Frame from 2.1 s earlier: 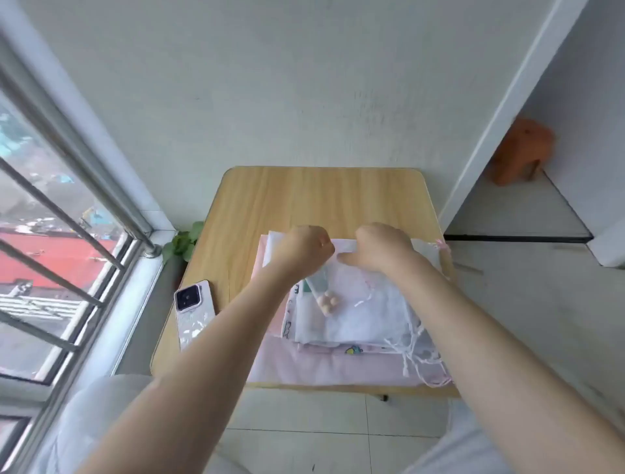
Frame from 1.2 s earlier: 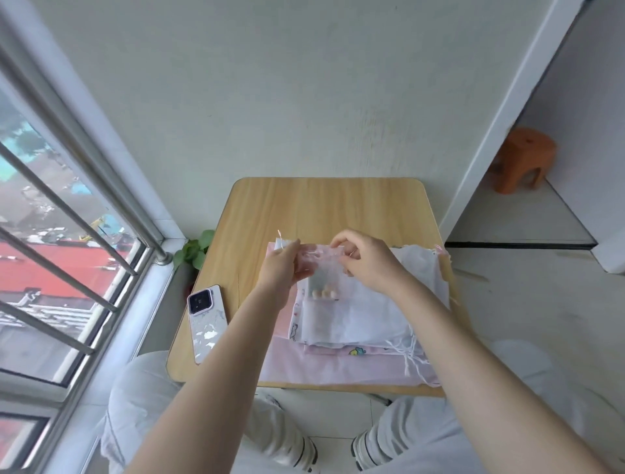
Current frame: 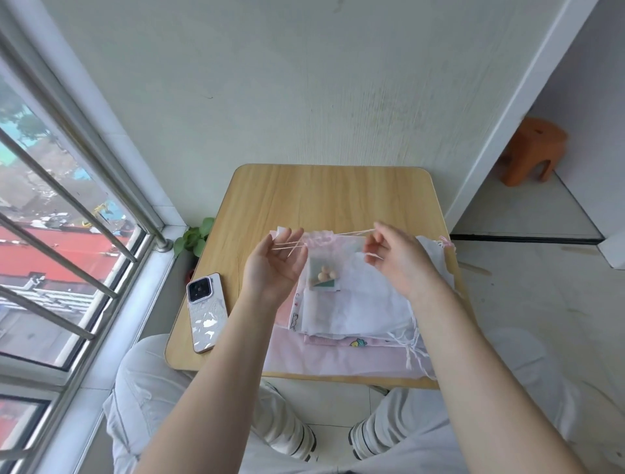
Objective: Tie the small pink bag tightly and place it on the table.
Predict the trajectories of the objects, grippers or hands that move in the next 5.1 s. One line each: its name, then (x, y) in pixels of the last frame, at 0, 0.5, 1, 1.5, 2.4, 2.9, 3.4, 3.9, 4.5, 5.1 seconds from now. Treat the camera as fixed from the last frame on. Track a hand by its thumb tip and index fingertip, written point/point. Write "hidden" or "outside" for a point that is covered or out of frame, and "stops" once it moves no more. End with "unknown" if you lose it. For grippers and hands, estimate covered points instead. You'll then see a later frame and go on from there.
small pink drawstring bag: (323, 260) (330, 271) (328, 275) (321, 257) (316, 263) (318, 263) (313, 258) (318, 259) stops
left hand: (277, 236)/(295, 233) (281, 222)/(288, 242) (299, 227)/(302, 230) (296, 278)/(304, 263) (322, 273)/(326, 278) (315, 271)/(317, 283) (329, 275)/(323, 290) (320, 269)/(326, 276) (326, 277)/(324, 274) (314, 269)/(317, 265)
right hand: (373, 223)/(378, 240) (348, 226)/(356, 240) (316, 256)/(317, 271) (311, 271)/(313, 280) (333, 255)/(330, 258) (334, 281)/(329, 287) (318, 243)/(320, 256) (328, 271)/(331, 269) (330, 271)/(339, 276) (329, 266)/(321, 268)

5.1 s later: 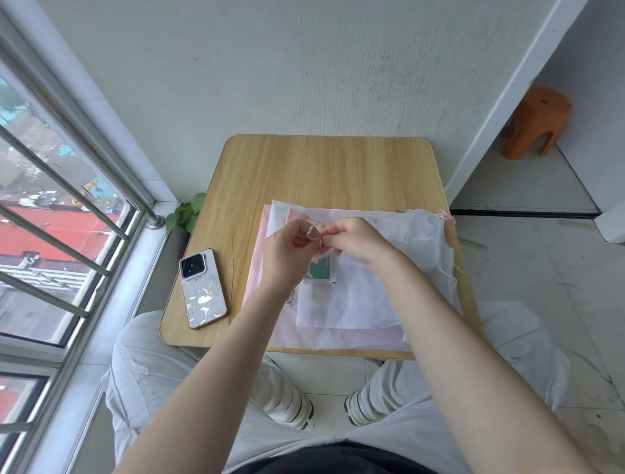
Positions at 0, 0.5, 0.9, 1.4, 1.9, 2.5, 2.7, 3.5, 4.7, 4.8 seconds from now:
left hand: (310, 244)/(314, 239) (317, 240)/(315, 238) (314, 240)/(311, 245) (309, 244)/(309, 246) (297, 247)/(301, 252) (269, 243)/(274, 241) (263, 251)/(270, 238) (308, 238)/(316, 244) (309, 253)/(315, 261) (311, 253)/(316, 264)
right hand: (326, 241)/(318, 243) (320, 243)/(321, 242) (331, 229)/(329, 238) (346, 226)/(344, 226) (358, 225)/(367, 228) (324, 253)/(332, 253) (318, 245)/(328, 250) (314, 244)/(333, 251) (325, 247)/(318, 249) (325, 246)/(319, 249)

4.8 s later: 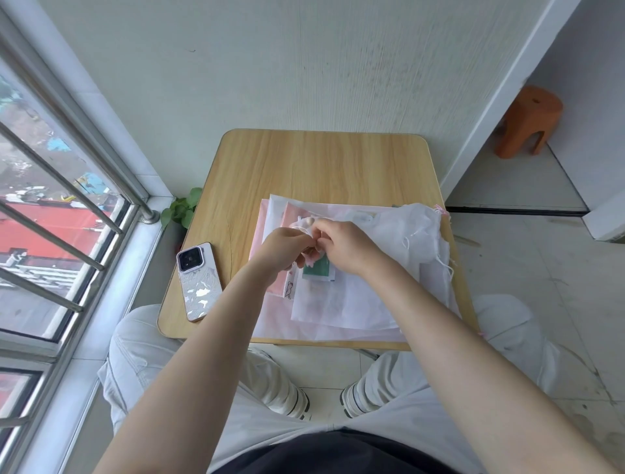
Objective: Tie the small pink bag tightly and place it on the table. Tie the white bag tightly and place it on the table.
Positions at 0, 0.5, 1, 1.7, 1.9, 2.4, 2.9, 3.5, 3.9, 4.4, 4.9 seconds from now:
small pink drawstring bag: (309, 231) (306, 230) (307, 227) (307, 227) (306, 227) (307, 226) (309, 222) (311, 224) (314, 224) (314, 201) (314, 123)
left hand: (309, 246)/(314, 257) (301, 243)/(301, 242) (309, 236)/(307, 238) (314, 242)/(315, 248) (311, 241)/(313, 249) (309, 243)/(306, 242) (306, 239)/(308, 235) (298, 240)/(299, 242) (307, 242)/(309, 219) (307, 192)/(309, 191) (306, 148)/(291, 126)
right hand: (323, 239)/(317, 242) (316, 238)/(318, 235) (319, 242)/(320, 237) (317, 232)/(318, 232) (321, 232)/(314, 232) (322, 237)/(317, 243) (313, 242)/(313, 244) (331, 236)/(328, 227) (332, 218)/(332, 212) (329, 189)/(318, 200) (344, 143)/(353, 121)

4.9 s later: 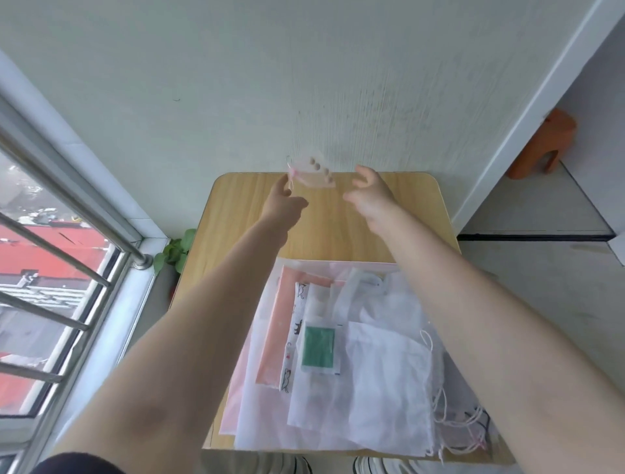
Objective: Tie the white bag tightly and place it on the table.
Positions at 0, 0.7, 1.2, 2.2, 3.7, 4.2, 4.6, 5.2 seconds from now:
small pink drawstring bag: (311, 173) (313, 186) stops
white drawstring bag with green packet: (347, 360) (358, 351) (336, 342) (324, 336) (321, 345) (299, 318) (297, 367) (321, 357)
left hand: (303, 204)/(286, 178) (365, 320)/(360, 318) (302, 309)/(303, 303) (232, 264)/(243, 277) (288, 276)/(293, 280) (243, 258)/(247, 258) (309, 284)/(314, 291) (305, 281)/(311, 284)
right hand: (346, 197)/(355, 170) (358, 256)/(350, 259) (354, 297)/(357, 304) (355, 254)/(364, 265) (305, 278)/(308, 283) (284, 269)/(296, 279) (305, 245)/(302, 253) (316, 275)/(328, 291)

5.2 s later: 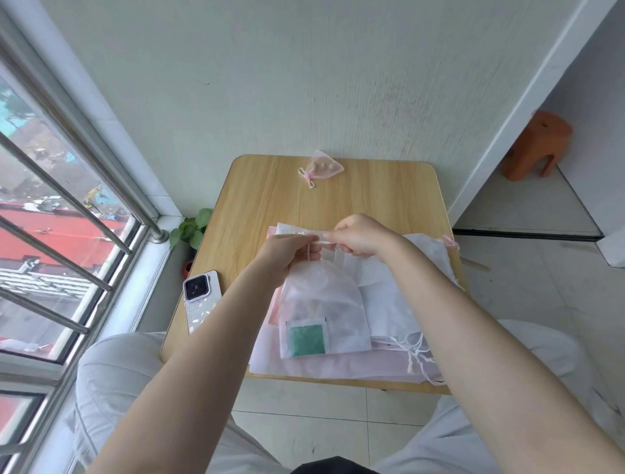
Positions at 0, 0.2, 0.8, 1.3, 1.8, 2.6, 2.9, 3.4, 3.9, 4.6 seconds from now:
left hand: (315, 240)/(319, 243) (316, 240)/(318, 245) (319, 260)/(318, 248) (316, 253)/(313, 248) (318, 248)/(313, 244) (315, 258)/(305, 258) (314, 246)/(310, 251) (296, 246)/(292, 257) (303, 252)/(307, 244) (314, 256)/(320, 265)
right hand: (324, 234)/(334, 247) (320, 246)/(321, 254) (327, 253)/(318, 249) (318, 256)/(317, 246) (317, 256)/(314, 255) (344, 224)/(350, 232) (345, 222)/(356, 232) (324, 252)/(337, 257) (325, 266)/(328, 268) (324, 270)/(329, 271)

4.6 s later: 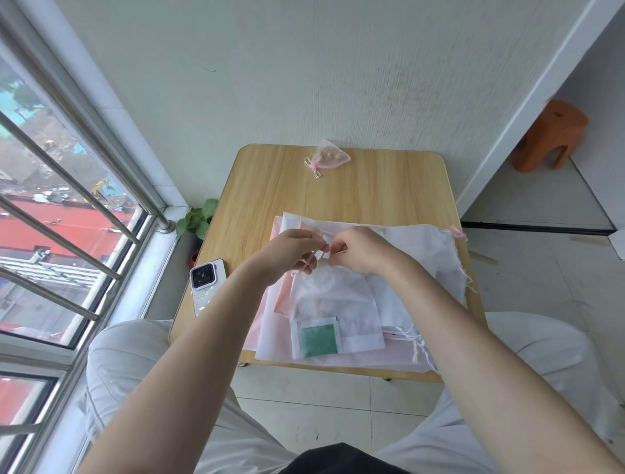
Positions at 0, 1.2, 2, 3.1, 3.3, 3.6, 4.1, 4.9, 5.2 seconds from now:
left hand: (320, 246)/(326, 254) (320, 250)/(326, 256) (328, 247)/(317, 248) (328, 252)/(321, 241) (332, 251)/(322, 241) (331, 254)/(322, 243) (332, 252)/(322, 242) (332, 252)/(324, 250) (332, 248)/(325, 248)
right hand: (330, 259)/(335, 261) (328, 253)/(324, 248) (334, 253)/(337, 246) (334, 244)/(331, 245) (329, 245)/(329, 244) (331, 252)/(328, 245) (335, 247)/(329, 248) (329, 246)/(332, 234) (337, 242)/(333, 239)

